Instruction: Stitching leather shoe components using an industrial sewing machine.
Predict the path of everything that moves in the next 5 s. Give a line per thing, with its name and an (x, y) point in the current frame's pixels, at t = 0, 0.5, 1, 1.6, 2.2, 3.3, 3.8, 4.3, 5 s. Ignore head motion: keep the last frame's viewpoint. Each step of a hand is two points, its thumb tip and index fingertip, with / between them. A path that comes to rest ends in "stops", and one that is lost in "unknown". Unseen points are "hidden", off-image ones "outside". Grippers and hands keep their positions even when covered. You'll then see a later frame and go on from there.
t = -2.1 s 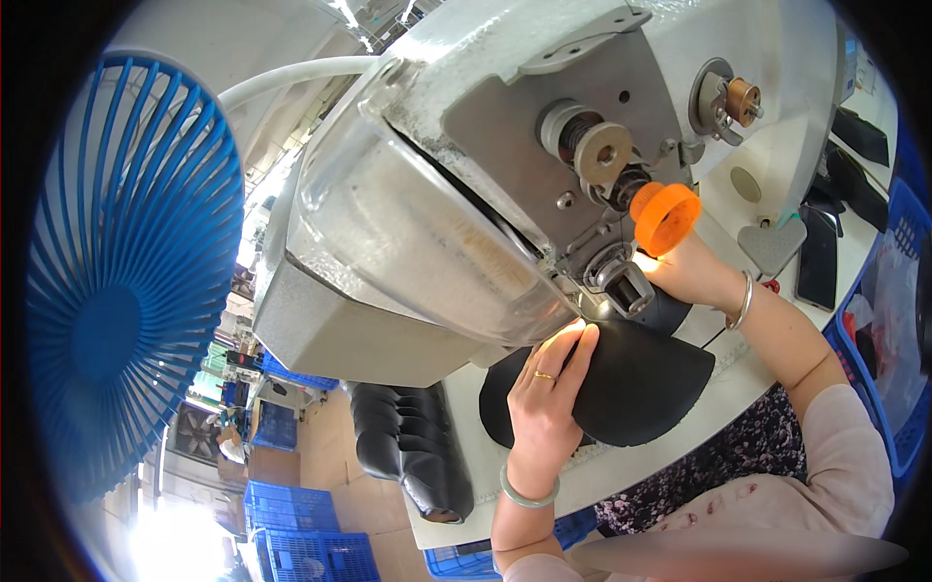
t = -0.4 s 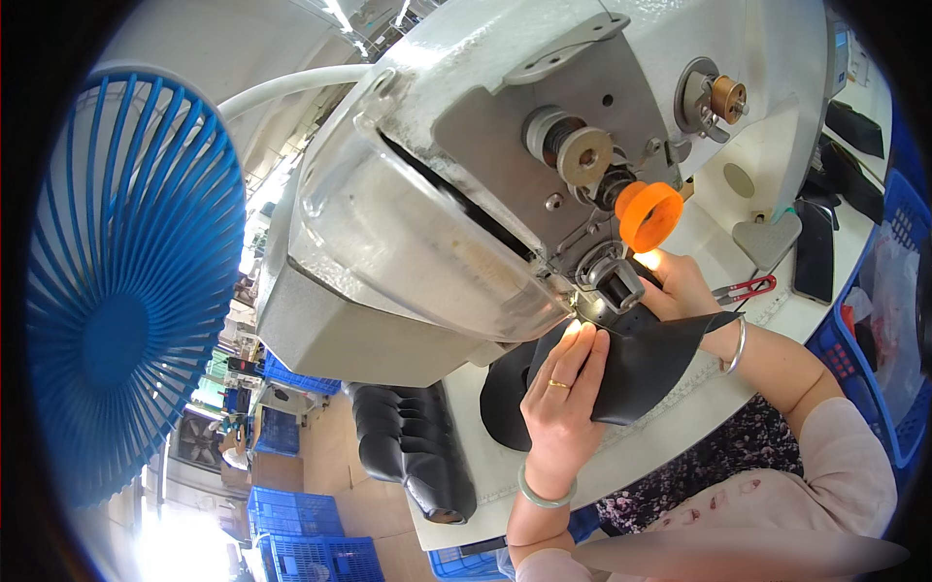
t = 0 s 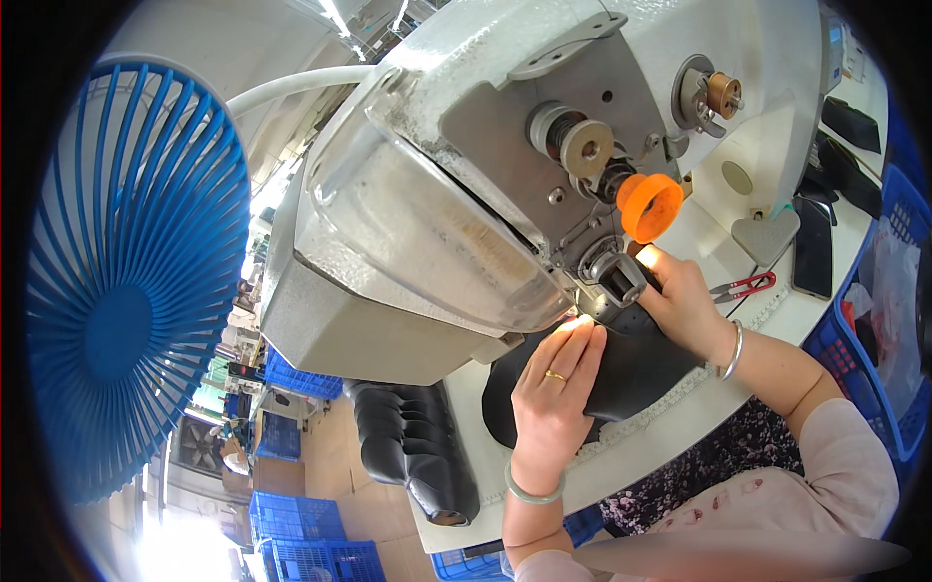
black leather shoe upper: (631, 361) (623, 362) (629, 361) (622, 360) (627, 357) (626, 345) (624, 346) (619, 339) (618, 335)
left hand: (587, 378)/(602, 332) (596, 371)/(592, 334) (585, 377)/(602, 334) (579, 377)/(594, 334) (578, 386)/(593, 333) (569, 377)/(590, 326) (569, 383)/(593, 331) (561, 375)/(584, 326) (583, 367)/(584, 327)
right hand: (618, 281)/(632, 274) (623, 277)/(628, 272) (617, 274)/(630, 266) (617, 273)/(637, 269) (614, 272)/(628, 263) (612, 263)/(630, 254) (607, 266)/(628, 257) (605, 257)/(620, 247) (600, 265)/(608, 247)

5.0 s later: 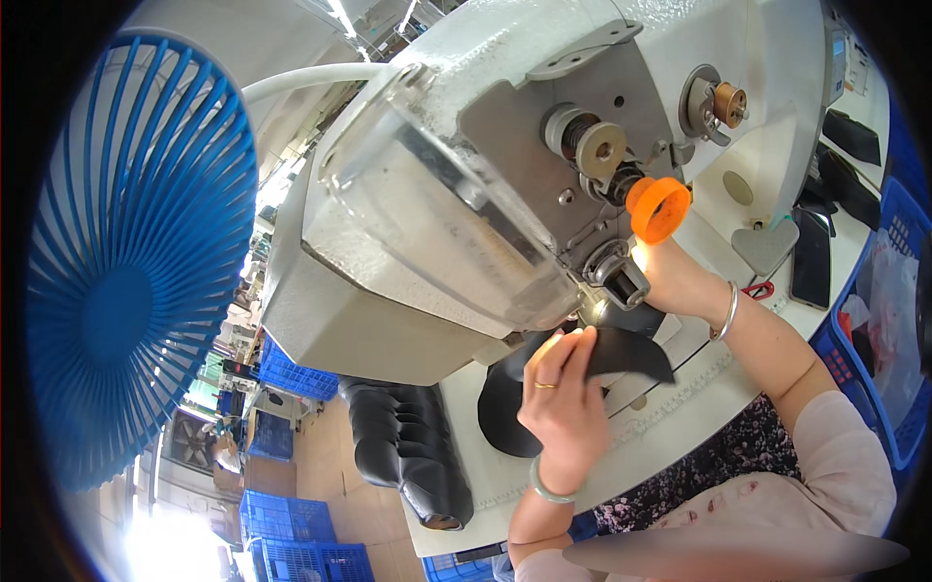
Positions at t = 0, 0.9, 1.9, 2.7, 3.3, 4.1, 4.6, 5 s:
left hand: (582, 373)/(584, 333) (582, 377)/(593, 330) (586, 373)/(596, 333) (573, 372)/(587, 330) (560, 364)/(577, 326) (573, 370)/(589, 337) (570, 365)/(587, 330) (577, 372)/(590, 340)
right hand: (601, 272)/(609, 254) (598, 265)/(603, 243) (599, 263)/(604, 247) (595, 256)/(611, 243) (621, 267)/(640, 252) (630, 306)/(656, 317) (629, 314)/(650, 325) (628, 325)/(651, 341)

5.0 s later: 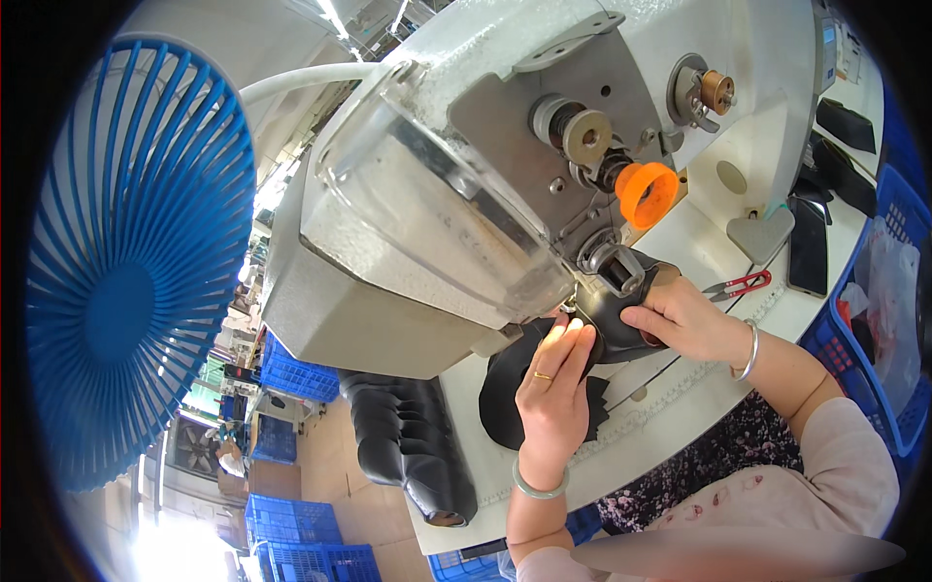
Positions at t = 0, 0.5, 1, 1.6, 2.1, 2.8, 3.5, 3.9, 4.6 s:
left hand: (577, 363)/(588, 330) (570, 351)/(580, 325) (571, 346)/(581, 326) (568, 342)/(576, 324) (565, 336)/(573, 325) (561, 338)/(573, 320) (563, 339)/(575, 322) (563, 342)/(575, 322) (568, 335)/(578, 321)
right hand: (626, 315)/(649, 331) (614, 307)/(640, 331) (608, 303)/(636, 326) (612, 306)/(630, 272) (607, 302)/(620, 264) (597, 285)/(608, 268) (635, 319)/(610, 293) (643, 319)/(606, 300) (639, 304)/(601, 289)

